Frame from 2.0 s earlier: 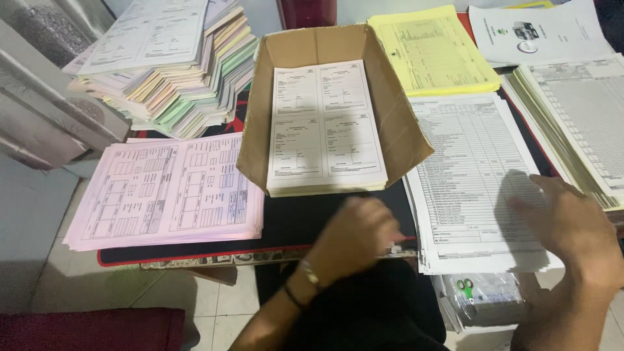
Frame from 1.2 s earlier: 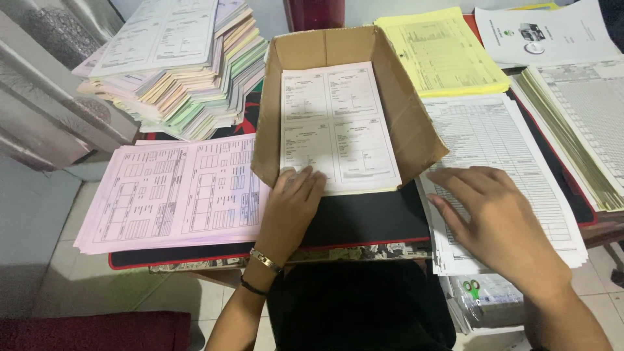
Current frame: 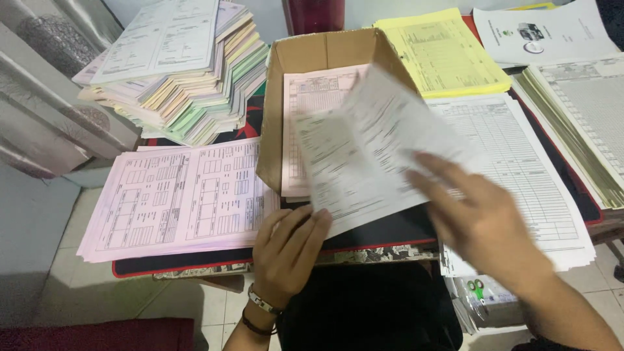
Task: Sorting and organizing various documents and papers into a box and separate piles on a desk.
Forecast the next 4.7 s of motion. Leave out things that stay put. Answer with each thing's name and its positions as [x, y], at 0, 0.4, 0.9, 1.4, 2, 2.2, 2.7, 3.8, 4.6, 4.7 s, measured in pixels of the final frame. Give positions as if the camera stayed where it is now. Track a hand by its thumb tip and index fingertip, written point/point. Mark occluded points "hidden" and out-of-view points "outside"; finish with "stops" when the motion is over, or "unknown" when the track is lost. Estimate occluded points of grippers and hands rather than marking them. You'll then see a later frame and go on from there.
white four-panel form: [375, 151] [430, 153] [481, 155] [491, 162] [482, 162] [483, 164] stops
pink grid form: [310, 102] [310, 102] [310, 102] [310, 102] [310, 102] [310, 102] [310, 102] [339, 133] [337, 154] [338, 159]
left hand: [322, 226]/[328, 216] [344, 192]/[336, 179] [345, 196]/[333, 175] [344, 195]/[334, 176] [344, 196]/[333, 179] [344, 195]/[334, 177] [316, 197]/[334, 185] [336, 190]/[342, 189] [283, 163]/[291, 123] [286, 153]/[296, 147]

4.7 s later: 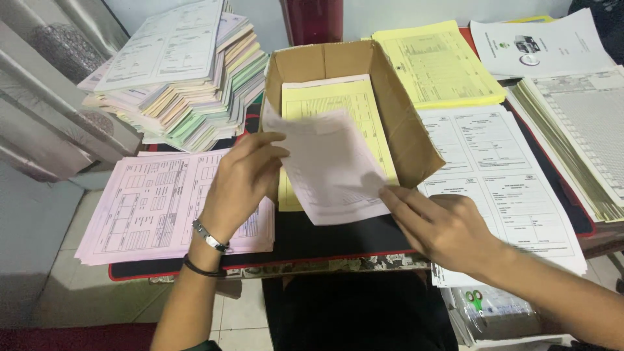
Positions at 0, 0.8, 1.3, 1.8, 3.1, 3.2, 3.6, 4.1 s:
pink grid form: [330, 168] [212, 189] [116, 190] [152, 200] [187, 205] stops
yellow form: [346, 102] [346, 102] [346, 102] [346, 102] [333, 147] [333, 146] [334, 146] [341, 146]
left hand: [280, 160]/[290, 155] [188, 231]/[197, 210] [64, 248]/[68, 233] [160, 254]/[168, 244] [177, 256]/[194, 229] [207, 255]/[195, 232] [209, 253]/[207, 227] [276, 239]/[273, 218]
right hand: [399, 208]/[386, 199] [375, 196]/[362, 171] [373, 204]/[360, 180] [375, 210]/[367, 192] [373, 202]/[379, 200] [375, 202]/[373, 195] [396, 199]/[382, 194] [407, 168]/[390, 162]

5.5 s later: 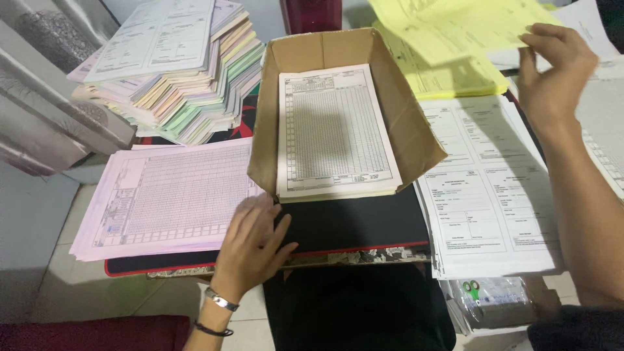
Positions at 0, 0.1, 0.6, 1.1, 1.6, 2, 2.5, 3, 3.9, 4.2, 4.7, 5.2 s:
yellow form: [463, 20] [457, 24] [444, 55] [443, 52] [429, 55] stops
white grid form: [333, 129] [333, 129] [333, 129] [333, 129] [331, 123] [327, 125] [324, 131] [324, 135] [394, 128] [487, 115] [526, 104] [488, 164]
left hand: [298, 241]/[289, 218] [315, 241]/[306, 219] [342, 198]/[337, 174] [336, 191]/[334, 173] [304, 193]/[325, 173] [316, 189]/[325, 178] [318, 193]/[320, 183] [315, 198]/[325, 187] [316, 200]/[317, 189] [333, 194]/[328, 179] [341, 202]/[327, 177] [340, 200]/[330, 178]
right hand: [528, 45]/[522, 37] [510, 56]/[504, 45] [472, 97]/[470, 83] [470, 90]/[464, 86] [473, 93]/[464, 84] [476, 95]/[478, 77] [461, 89]/[463, 56] [371, 199]/[344, 176] [452, 185]/[428, 157] [552, 188]/[534, 165] [581, 187]/[576, 173] [541, 222]/[524, 203]

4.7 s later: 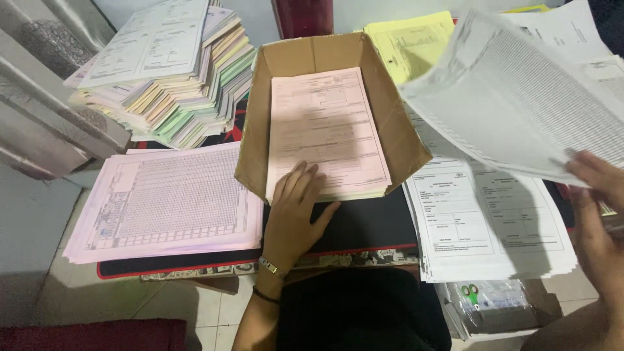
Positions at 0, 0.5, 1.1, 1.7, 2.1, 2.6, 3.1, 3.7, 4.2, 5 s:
white grid form: [522, 102] [485, 163] [475, 168] [481, 169] stops
pink text form: [323, 132] [323, 132] [323, 132] [323, 132] [324, 135] [323, 138] [329, 132] [324, 147] [147, 160] [171, 201]
left hand: [338, 203]/[324, 177] [337, 201]/[327, 179] [334, 200]/[327, 181] [311, 195]/[322, 184] [313, 193]/[319, 189] [318, 196]/[323, 191] [278, 182]/[256, 164] [242, 129]/[255, 126] [138, 191]/[131, 207] [144, 247]/[151, 229]
right hand: [579, 185]/[574, 171] [540, 221]/[523, 202] [528, 236]/[513, 227] [483, 234]/[479, 201] [387, 204]/[377, 182] [355, 202]/[352, 198] [379, 187]/[374, 181] [382, 193]/[371, 184] [359, 199]/[346, 163] [361, 195]/[350, 172]

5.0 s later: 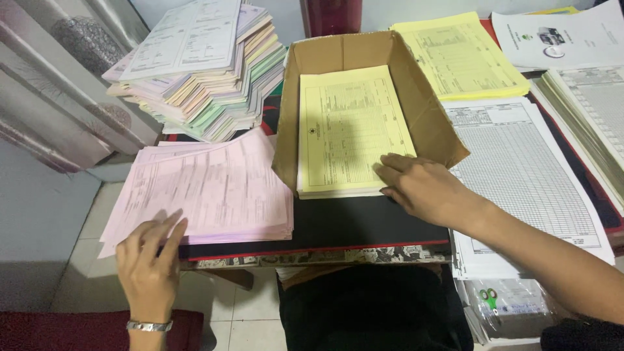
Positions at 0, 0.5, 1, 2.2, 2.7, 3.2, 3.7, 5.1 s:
yellow form: [353, 128] [354, 129] [354, 127] [361, 123] [359, 146] [358, 129] [412, 10] [462, 53]
left hand: [174, 235]/[182, 218] [175, 239]/[192, 224] [210, 240]/[204, 213] [445, 228]/[453, 224] [450, 230]/[449, 230] [452, 231]/[459, 224] [442, 232]/[462, 225] [449, 230]/[466, 225]
right hand: [386, 191]/[376, 168] [390, 188]/[395, 181] [400, 174]/[402, 175] [414, 173]/[409, 172] [415, 181]/[405, 176] [410, 132]/[405, 133] [514, 6]/[505, 5] [529, 79]/[517, 64]

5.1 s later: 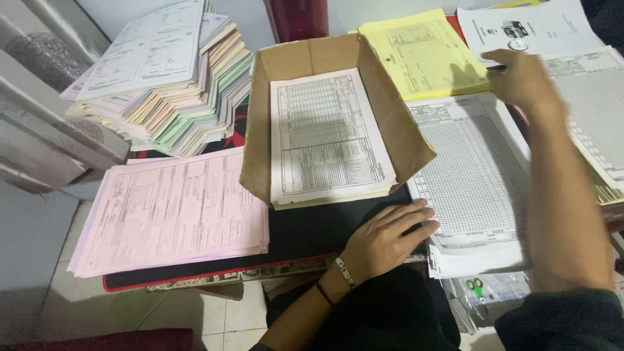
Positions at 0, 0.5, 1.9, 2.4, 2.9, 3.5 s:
left hand: [420, 232]/[436, 226] [428, 256]/[435, 229] [338, 196]/[335, 181] [345, 196]/[336, 178] [335, 191]/[334, 177] [324, 194]/[330, 191]
right hand: [491, 75]/[480, 60] [505, 176]/[515, 163] outside/[484, 311] unknown

